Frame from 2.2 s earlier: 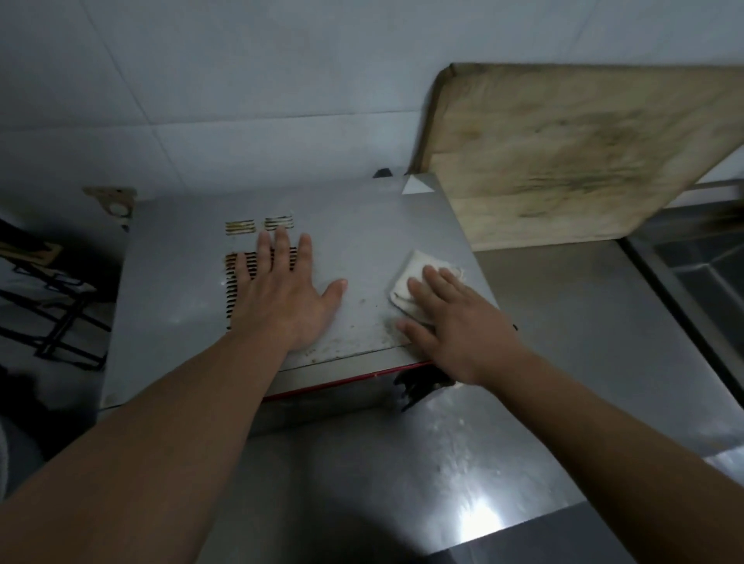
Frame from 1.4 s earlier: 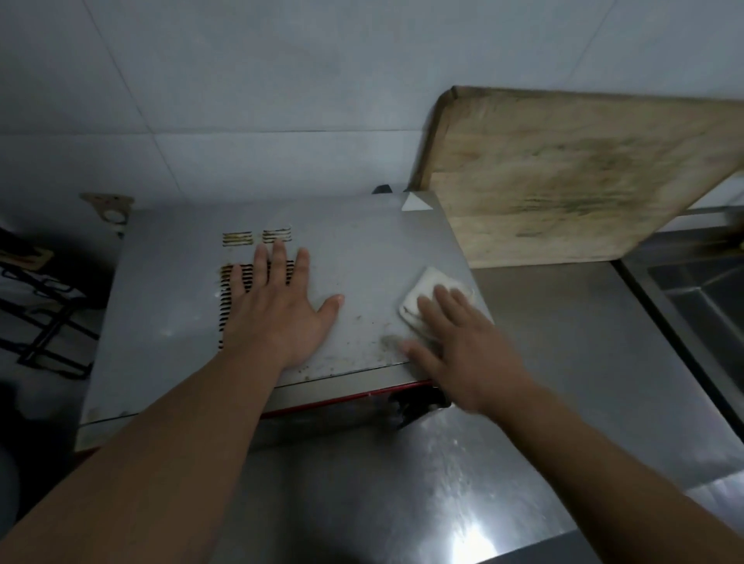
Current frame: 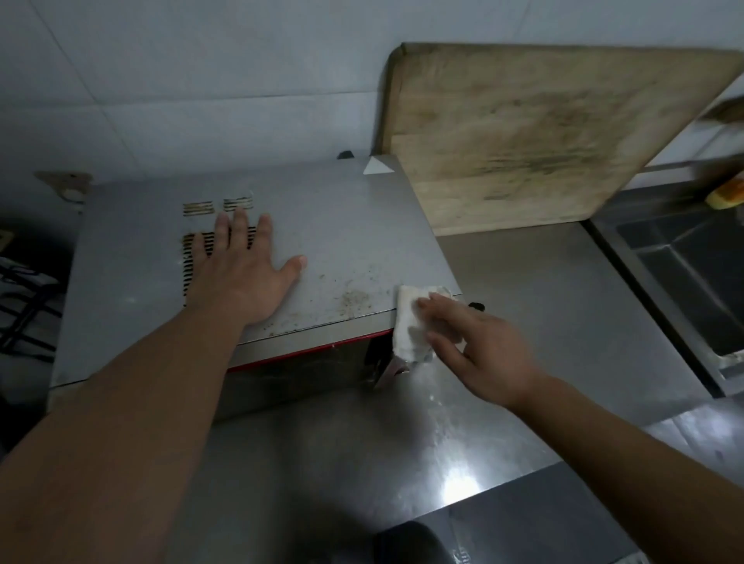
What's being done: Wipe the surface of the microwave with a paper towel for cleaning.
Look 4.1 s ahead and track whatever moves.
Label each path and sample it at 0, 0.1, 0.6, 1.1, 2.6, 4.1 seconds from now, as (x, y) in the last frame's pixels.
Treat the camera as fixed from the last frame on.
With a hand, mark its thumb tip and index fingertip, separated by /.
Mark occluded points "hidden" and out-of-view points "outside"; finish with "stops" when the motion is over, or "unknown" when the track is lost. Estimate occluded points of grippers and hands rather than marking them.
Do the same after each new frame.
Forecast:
folded white paper towel: (415, 320) (408, 308) (332, 232) (281, 283) (191, 216) (122, 184)
left hand: (302, 253)/(263, 212) (302, 253)/(263, 212) (275, 268)/(256, 223) (170, 302)/(143, 250) (240, 220)/(209, 190) (167, 181)/(130, 160)
right hand: (431, 335)/(423, 300) (406, 348)/(404, 303) (301, 269)/(327, 220) (253, 336)/(272, 268) (312, 266)/(321, 226) (309, 264)/(317, 221)

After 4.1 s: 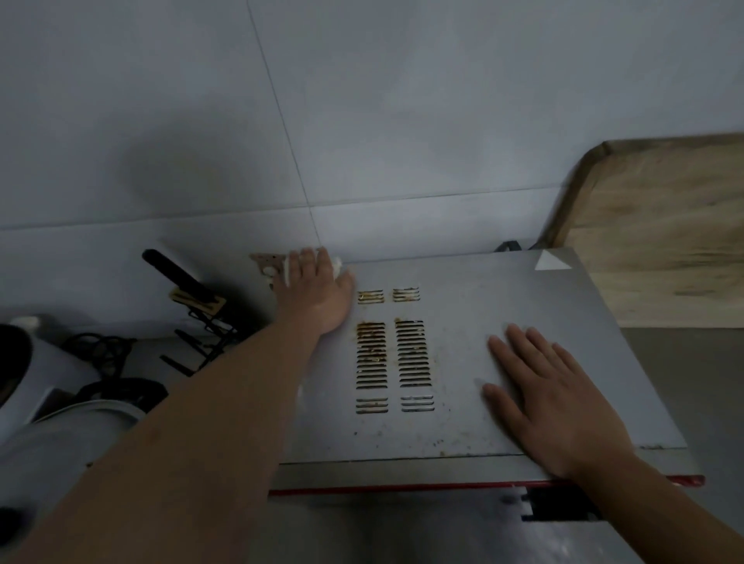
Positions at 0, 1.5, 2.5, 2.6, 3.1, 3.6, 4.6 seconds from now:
folded white paper towel: (312, 270) (282, 323) (295, 318) (298, 317) (311, 430) (286, 370) (283, 381)
left hand: (348, 270)/(319, 249) (306, 336)/(283, 304) (361, 328)/(313, 293) (361, 327)/(313, 292) (359, 458)/(329, 396) (339, 383)/(303, 341) (338, 389)/(283, 348)

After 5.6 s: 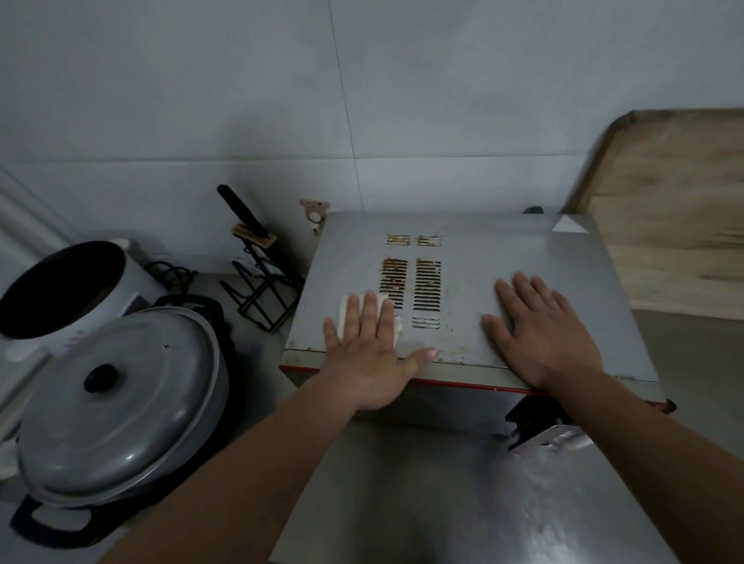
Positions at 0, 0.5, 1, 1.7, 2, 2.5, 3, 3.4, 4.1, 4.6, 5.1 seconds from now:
folded white paper towel: (369, 319) (392, 267) (393, 291) (388, 285) (391, 252) (394, 216) (392, 261) (385, 314) (390, 255) (394, 242) (382, 335)
left hand: (431, 349)/(387, 297) (448, 275)/(410, 244) (437, 308)/(412, 270) (431, 298)/(408, 263) (431, 261)/(406, 234) (431, 219)/(404, 197) (424, 278)/(410, 249) (423, 348)/(405, 300) (440, 270)/(407, 240) (432, 262)/(408, 233) (421, 375)/(402, 320)

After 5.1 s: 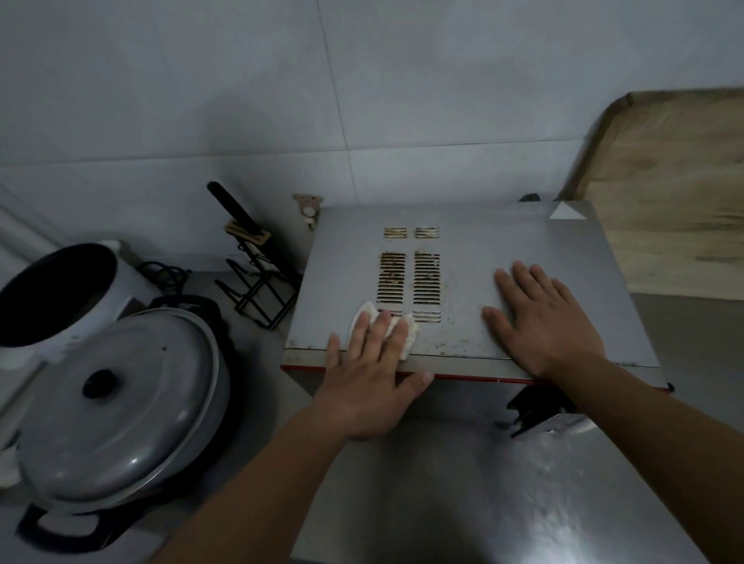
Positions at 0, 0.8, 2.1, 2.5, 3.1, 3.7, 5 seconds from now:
folded white paper towel: (384, 330) (360, 295) (363, 292) (326, 253) (314, 264) hidden (305, 281)
left hand: (424, 370)/(402, 315) (410, 321)/(374, 272) (374, 285)/(360, 258) (343, 244)/(333, 226) (299, 239)/(320, 251) (321, 214)/(337, 223) (304, 272)/(306, 261)
right hand: (490, 304)/(503, 265) (489, 303)/(502, 265) (493, 300)/(505, 262) (449, 274)/(473, 252) (320, 257)/(343, 230) stops

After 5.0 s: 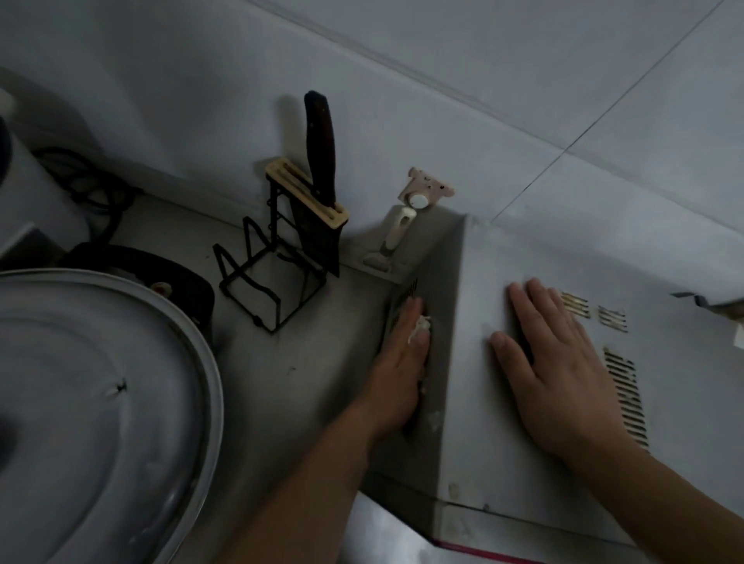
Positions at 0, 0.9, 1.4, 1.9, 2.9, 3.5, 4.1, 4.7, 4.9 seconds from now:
folded white paper towel: (420, 330) (445, 394) (438, 353) (413, 355) (422, 307) (444, 271) (454, 222) (396, 310) (417, 293)
left hand: (428, 320)/(422, 294) (447, 392)/(450, 344) (443, 355)/(434, 317) (413, 356)/(413, 331) (419, 308)/(418, 289) (438, 278)/(441, 254) (448, 228)/(451, 216) (398, 313)/(400, 305) (413, 301)/(416, 284)

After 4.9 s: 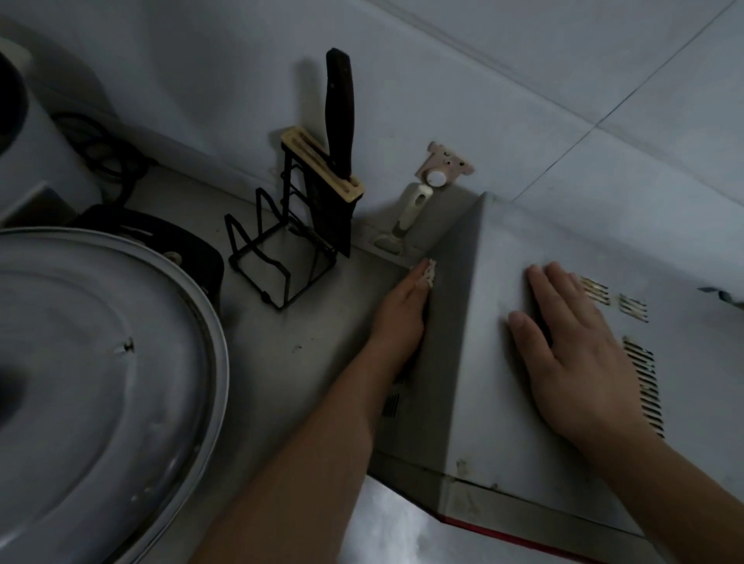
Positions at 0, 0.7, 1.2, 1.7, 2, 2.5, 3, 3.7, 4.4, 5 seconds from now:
folded white paper towel: (429, 274) (411, 294) (377, 401) (410, 276) (399, 356) (438, 279) (411, 371) (374, 398) (433, 436) (400, 385)
left hand: (425, 282)/(429, 266) (408, 303)/(411, 289) (369, 415)/(378, 390) (416, 275)/(418, 274) (397, 361)/(403, 341) (438, 280)/(440, 261) (403, 384)/(413, 352) (370, 414)/(376, 391) (432, 471)/(435, 402) (411, 386)/(410, 351)

